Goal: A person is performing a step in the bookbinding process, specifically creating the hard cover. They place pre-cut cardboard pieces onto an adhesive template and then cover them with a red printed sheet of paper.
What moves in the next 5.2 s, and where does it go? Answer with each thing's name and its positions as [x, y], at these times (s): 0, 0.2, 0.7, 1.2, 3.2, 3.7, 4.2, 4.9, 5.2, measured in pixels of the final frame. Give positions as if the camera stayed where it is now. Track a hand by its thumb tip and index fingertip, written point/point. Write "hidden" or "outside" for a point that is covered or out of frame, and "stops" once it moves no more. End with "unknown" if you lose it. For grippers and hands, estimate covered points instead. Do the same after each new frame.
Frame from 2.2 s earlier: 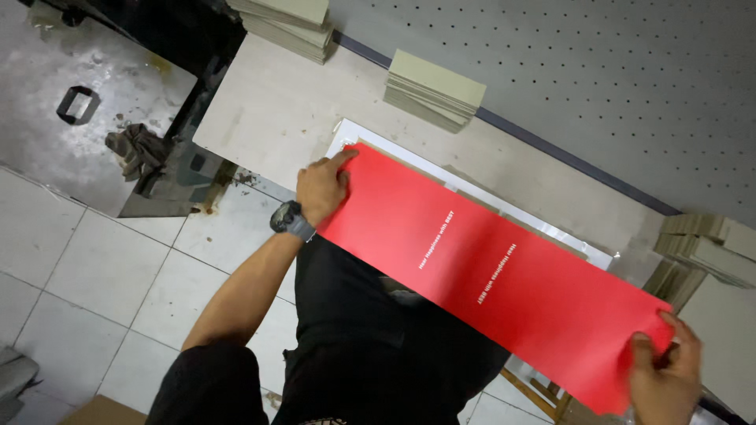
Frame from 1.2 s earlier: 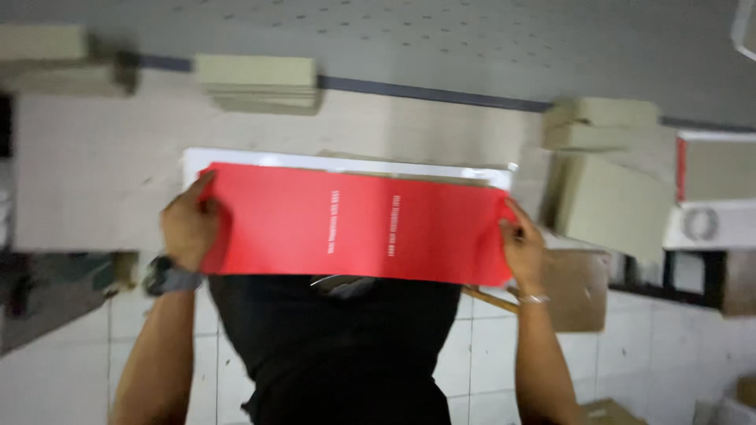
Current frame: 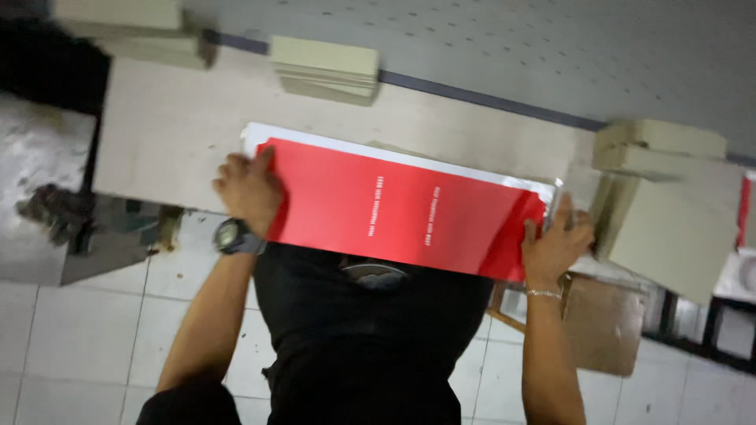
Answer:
red printed cover sheet with white back: [402, 213] [401, 213] [401, 213] [401, 213] outside outside stops
narrow grey cardboard strip: hidden hidden hidden hidden hidden hidden hidden [384, 160] [391, 220]
narrow grey cardboard strip: hidden hidden hidden hidden hidden hidden hidden [412, 170] [415, 238]
left hand: [264, 159]/[275, 149] [291, 174]/[268, 146] [296, 179]/[267, 150] [296, 179]/[276, 150] outside [263, 63]/[254, 39] [249, 115]/[243, 101] [381, 166]/[376, 169] [386, 214]/[377, 216]
right hand: [529, 219]/[566, 193] [416, 198]/[450, 177] [396, 204]/[421, 179] [400, 207]/[432, 183] outside [362, 73]/[369, 32] [346, 62]/[347, 34] [398, 185]/[403, 188] [416, 244]/[408, 256]

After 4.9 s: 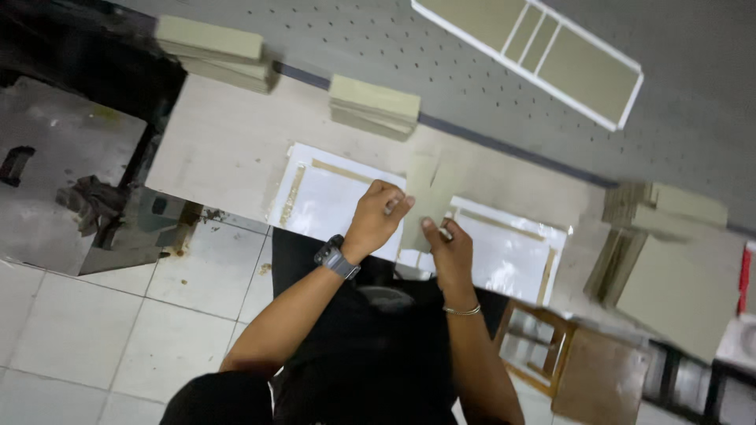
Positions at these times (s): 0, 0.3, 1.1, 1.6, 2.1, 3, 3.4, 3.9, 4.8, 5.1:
narrow grey cardboard strip: [417, 195] [410, 250] [415, 245] [417, 237] stops
narrow grey cardboard strip: [437, 207] [430, 271] [432, 260] [438, 244] stops
large grey cardboard panel: [677, 295] [677, 295] [677, 295] [677, 295] [677, 295] outside outside outside [505, 273] [504, 267]
large grey cardboard panel: hidden hidden hidden hidden hidden [698, 304] [687, 306] [691, 311] [364, 213] [351, 229]
left hand: [411, 200]/[405, 202] [407, 244]/[398, 246] [419, 266]/[424, 221] [421, 255]/[427, 208] [448, 249]/[462, 212] [641, 317]/[677, 279] [626, 310]/[680, 293] [658, 301]/[669, 306] [330, 252]/[356, 246] [319, 266]/[347, 261]
right hand: [424, 219]/[427, 222] [431, 276]/[422, 287] [423, 262]/[442, 239] [432, 239]/[444, 217] [463, 245]/[492, 223] outside outside outside [479, 293]/[466, 278] [482, 287]/[467, 272]

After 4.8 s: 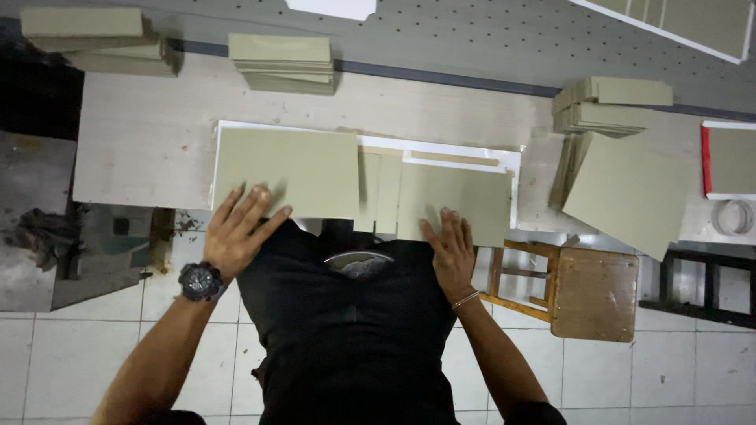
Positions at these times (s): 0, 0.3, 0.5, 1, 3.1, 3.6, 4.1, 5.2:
red printed cover sheet with white back: [332, 7] [332, 7] [332, 7] [332, 7] outside [521, 137] [383, 194] [373, 189]
large grey cardboard panel: [455, 205] [452, 199] [450, 198] [445, 192] [445, 192] [445, 192] hidden hidden
large grey cardboard panel: [287, 174] [280, 193] [284, 192] [285, 184] [282, 183] [282, 183] hidden hidden
left hand: [265, 222]/[290, 209] [257, 238]/[286, 228] [264, 238]/[290, 227] [266, 227]/[291, 217] [335, 166]/[335, 164] [378, 150]/[351, 141] [222, 179]/[217, 163] [235, 171]/[247, 147]
right hand: [439, 233]/[421, 221] [440, 227]/[421, 214] [438, 237]/[421, 214] [331, 207]/[342, 174] [662, 19]/outside unknown

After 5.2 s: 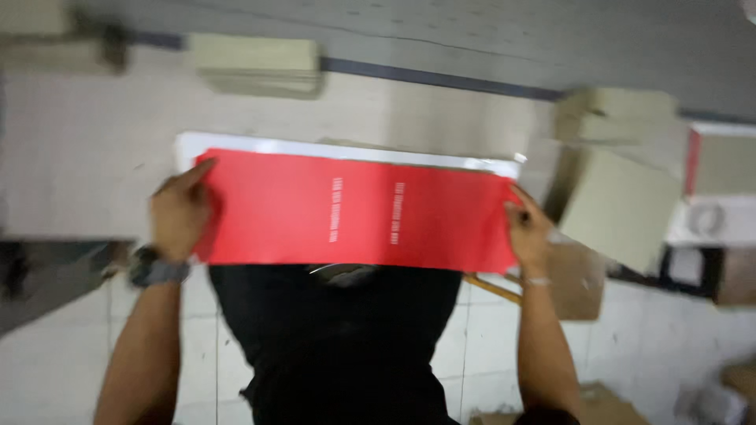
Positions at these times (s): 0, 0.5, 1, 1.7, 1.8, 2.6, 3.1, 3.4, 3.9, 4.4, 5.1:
red printed cover sheet with white back: [363, 213] [361, 215] [361, 212] [358, 211] [358, 211] [358, 211] [358, 211] [357, 214] [364, 201] outside [628, 25]
narrow grey cardboard strip: hidden hidden hidden hidden hidden hidden hidden hidden hidden outside [629, 31]
narrow grey cardboard strip: hidden hidden hidden hidden hidden hidden hidden hidden hidden outside [647, 31]
large grey cardboard panel: hidden hidden hidden hidden hidden hidden hidden hidden hidden outside [618, 25]
large grey cardboard panel: hidden hidden hidden hidden hidden hidden hidden hidden hidden outside [570, 34]
left hand: [197, 192]/[208, 162] [183, 199]/[200, 167] [187, 199]/[200, 166] [244, 195]/[202, 169] [243, 195]/[201, 170] [240, 195]/[204, 166] [241, 196]/[212, 166] [263, 271]/[245, 222] [191, 234]/[194, 214] outside [319, 113]/[312, 99]
right hand: [507, 202]/[510, 186] [497, 193]/[500, 176] [494, 192]/[498, 173] [297, 207]/[323, 169] [258, 215]/[279, 171] [343, 201]/[372, 167] [317, 206]/[346, 166] [414, 262]/[448, 215] [519, 229]/[521, 207] outside [361, 62]/[365, 35]

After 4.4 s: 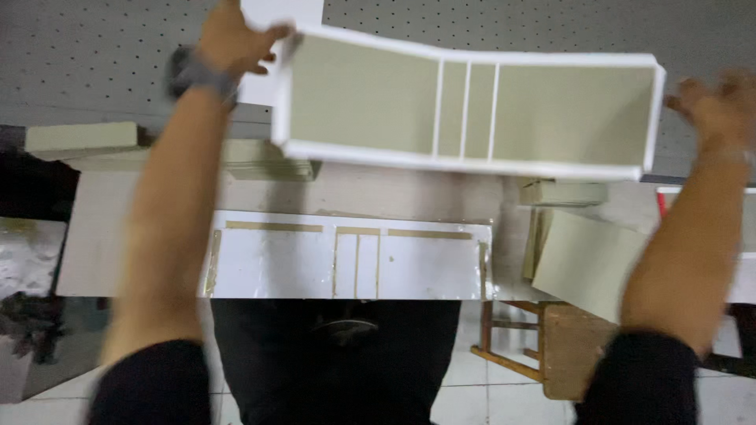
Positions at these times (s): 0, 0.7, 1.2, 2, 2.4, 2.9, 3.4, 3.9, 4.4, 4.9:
red printed cover sheet with white back: [467, 109] [631, 135] stops
narrow grey cardboard strip: [451, 109] [525, 146] [525, 146] [525, 146] [525, 146] [525, 146] [525, 146] hidden hidden hidden
narrow grey cardboard strip: [480, 111] [541, 145] [541, 145] [541, 145] [541, 145] [541, 145] [541, 145] hidden hidden hidden
large grey cardboard panel: [572, 116] [489, 148] [489, 148] [489, 148] [489, 148] [489, 148] [489, 148] hidden hidden hidden
large grey cardboard panel: [364, 94] [619, 136] stops
narrow grey cardboard strip: hidden hidden hidden [337, 283] [340, 302] [339, 300] [341, 288] [362, 294] stops
narrow grey cardboard strip: hidden hidden hidden [371, 288] [367, 305] [362, 308] [365, 287] [369, 281] [374, 275] [374, 275]
large grey cardboard panel: [587, 260] [587, 260] [587, 260] [587, 260] [587, 260] [587, 260] [587, 260] [587, 260] [606, 277] outside
left hand: [283, 29]/[256, 24] [320, 201]/[316, 191] [254, 264]/[255, 251] [338, 282]/[335, 283] [340, 298]/[329, 300] [350, 310]/[344, 267] [352, 298]/[346, 254] [415, 287]/[420, 244] [538, 288]/[568, 268] [579, 315]/[589, 280]
right hand: [681, 97]/[720, 83] [354, 164]/[357, 146] [278, 177]/[276, 152] [362, 298]/[362, 305] [370, 312]/[371, 328] [360, 312]/[372, 285] [359, 283]/[364, 258] [436, 286]/[459, 261] [588, 323]/[601, 294] [720, 419]/[699, 420]

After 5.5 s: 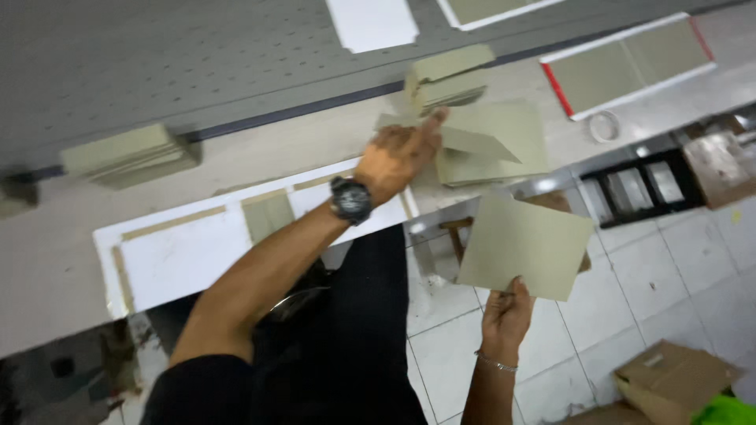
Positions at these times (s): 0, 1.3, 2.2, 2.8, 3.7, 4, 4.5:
large grey cardboard panel: [526, 247] [345, 214] stops
large grey cardboard panel: [449, 137] [195, 268] [193, 265] [196, 264] [194, 266] [194, 267] [182, 265]
left hand: [431, 149]/[435, 121] [214, 298]/[218, 304] [208, 291]/[216, 302] [211, 295]/[221, 307] [191, 305]/[208, 308] [192, 304]/[209, 308] [212, 259]/[205, 257]
right hand: [515, 280]/[526, 277] [346, 262]/[351, 266] [221, 260]/[223, 228] [227, 259]/[226, 223] [233, 256]/[226, 223] [233, 255]/[227, 222] [270, 204]/[268, 170]

